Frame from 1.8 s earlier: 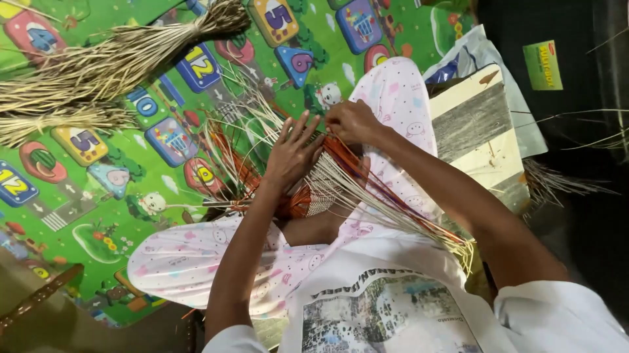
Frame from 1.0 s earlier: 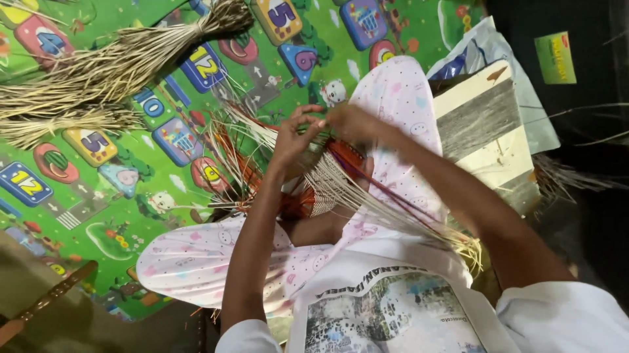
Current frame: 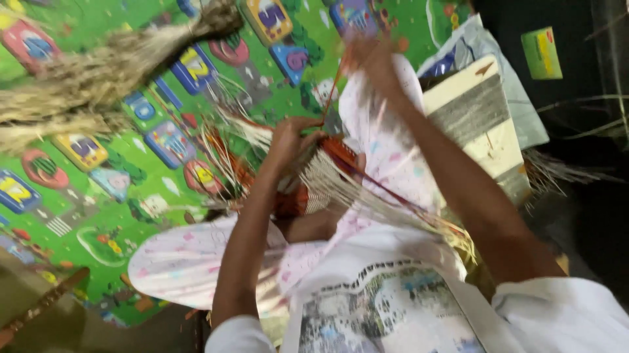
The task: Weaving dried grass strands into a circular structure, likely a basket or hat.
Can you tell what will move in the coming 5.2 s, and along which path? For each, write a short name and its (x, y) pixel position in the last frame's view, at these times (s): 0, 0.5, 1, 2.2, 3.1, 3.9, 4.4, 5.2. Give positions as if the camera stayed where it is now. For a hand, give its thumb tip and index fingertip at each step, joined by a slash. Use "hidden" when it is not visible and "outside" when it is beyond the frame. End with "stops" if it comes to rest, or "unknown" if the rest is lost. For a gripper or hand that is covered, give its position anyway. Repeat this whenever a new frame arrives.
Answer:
partly woven cream and orange grass basket: (309, 180) (307, 182) (305, 177) (291, 190) (291, 193) (306, 191) (298, 177) (292, 191)
left hand: (327, 134)/(324, 124) (312, 141)/(308, 140) (318, 122)/(317, 123) (277, 202)/(276, 203) (119, 266)/(111, 259) (196, 241)/(206, 238) (225, 297)/(227, 297) (274, 183)/(275, 178)
right hand: (376, 38)/(353, 51) (316, 155)/(316, 138) (343, 95)/(340, 111) (307, 169)/(309, 171) (295, 210)/(296, 210) (299, 204)/(293, 203) (297, 205)/(290, 198) (316, 150)/(297, 138)

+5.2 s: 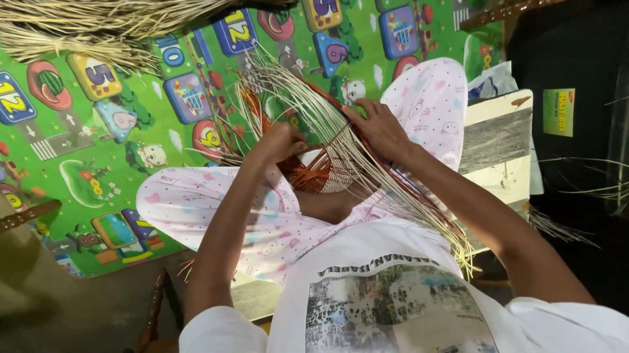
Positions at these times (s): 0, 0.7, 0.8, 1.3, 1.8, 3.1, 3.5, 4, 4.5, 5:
partly woven cream and orange grass basket: (320, 161) (331, 165) (334, 158) (342, 158) (347, 162) (318, 162) (318, 161) stops
left hand: (305, 149)/(306, 145) (321, 148)/(322, 150) (322, 152)/(323, 149) (325, 158)/(314, 140) (293, 56)/(301, 74) (329, 151)/(322, 137) (328, 155)/(323, 143) (332, 149)/(329, 140) (321, 150)/(317, 144) (331, 143)/(329, 135)
right hand: (356, 127)/(344, 109) outside/(398, 3) (364, 71)/(368, 75) (325, 95)/(327, 112) (368, 116)/(360, 92) (317, 139)/(318, 128) (325, 137)/(325, 133) (329, 134)/(332, 131) (335, 140)/(338, 138) (337, 130)/(340, 129)

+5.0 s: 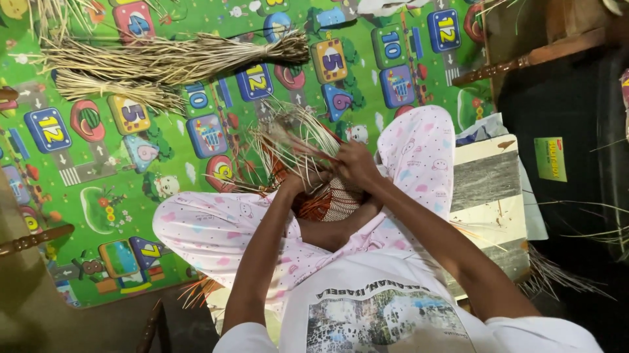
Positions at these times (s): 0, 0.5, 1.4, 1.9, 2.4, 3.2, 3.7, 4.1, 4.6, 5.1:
left hand: (331, 176)/(330, 170) (333, 174)/(329, 173) (340, 167)/(332, 162) (341, 167)/(334, 162) (344, 167)/(338, 161) (343, 167)/(338, 161) (341, 165)/(337, 160) (345, 159)/(340, 158) stops
right hand: (338, 164)/(341, 164) (340, 165)/(341, 162) (346, 174)/(347, 173) (343, 172)/(344, 173) (343, 176)/(346, 168) (332, 151)/(338, 150) (341, 168)/(351, 161) (338, 154)/(346, 156) (345, 168)/(351, 161) (346, 162)/(347, 157)

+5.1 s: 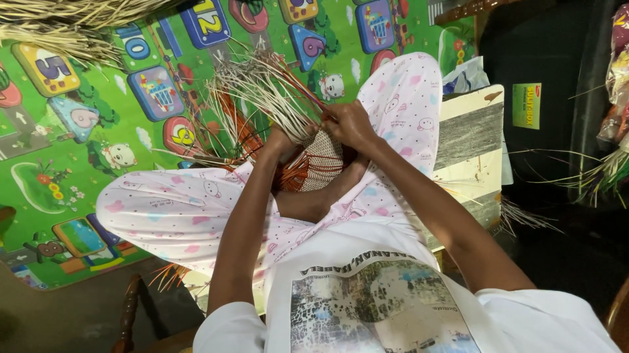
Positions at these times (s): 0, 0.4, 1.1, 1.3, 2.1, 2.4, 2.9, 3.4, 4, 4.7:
left hand: (327, 127)/(321, 125) (327, 127)/(321, 123) (327, 125)/(322, 119) (329, 129)/(323, 123) (329, 123)/(323, 115) (331, 126)/(326, 117) (339, 128)/(332, 118) (337, 122)/(324, 109) (336, 123)/(324, 111) (339, 116)/(326, 99)
right hand: (323, 125)/(325, 119) (314, 125)/(321, 121) (321, 136)/(325, 133) (326, 117)/(323, 114) (326, 125)/(327, 123) (323, 111)/(321, 109) (321, 110)/(322, 108) (334, 118)/(334, 115) (331, 110)/(333, 106) (325, 102)/(330, 98)

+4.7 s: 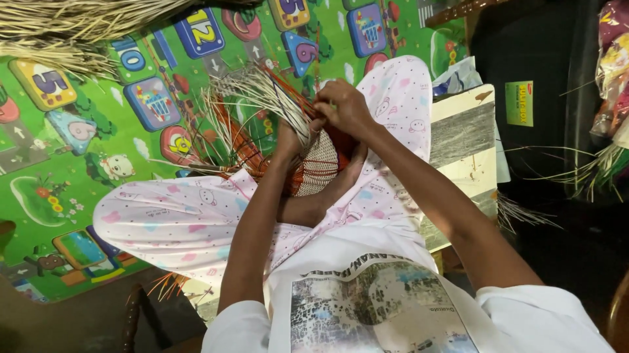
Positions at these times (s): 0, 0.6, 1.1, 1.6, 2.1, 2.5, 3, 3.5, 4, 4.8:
left hand: (330, 121)/(316, 104) (324, 123)/(314, 120) (318, 117)/(312, 116) (280, 106)/(278, 108) (238, 70)/(241, 52) (155, 7)/(129, 18) (269, 97)/(269, 102) (308, 119)/(305, 125) (319, 128)/(320, 135) (325, 115)/(319, 125)
right hand: (315, 108)/(320, 103) (317, 109)/(326, 104) (307, 102)/(309, 99) (300, 121)/(301, 110) (376, 144)/(376, 119) (455, 274)/(435, 265) (351, 118)/(350, 116) (337, 121)/(336, 116) (336, 136)/(327, 136) (336, 134)/(325, 129)

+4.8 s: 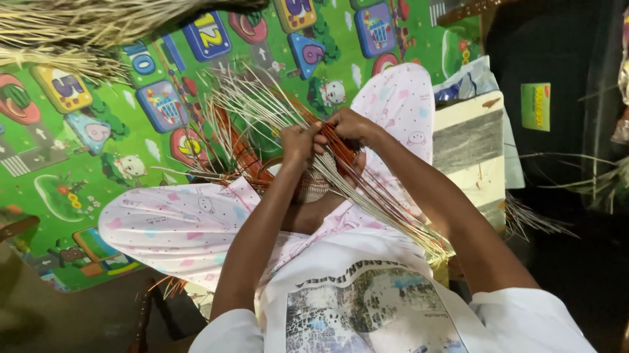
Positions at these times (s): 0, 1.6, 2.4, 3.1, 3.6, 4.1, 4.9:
left hand: (320, 123)/(314, 133) (320, 125)/(315, 126) (324, 115)/(327, 116) (329, 121)/(327, 115) (322, 127)/(319, 126) (323, 109)/(320, 108) (275, 178)/(271, 178)
right hand: (333, 141)/(322, 136) (334, 114)/(336, 113) (407, 33)/(409, 25) (386, 35)/(372, 52) (322, 138)/(323, 121) (325, 131)/(326, 131) (314, 131)/(313, 127)

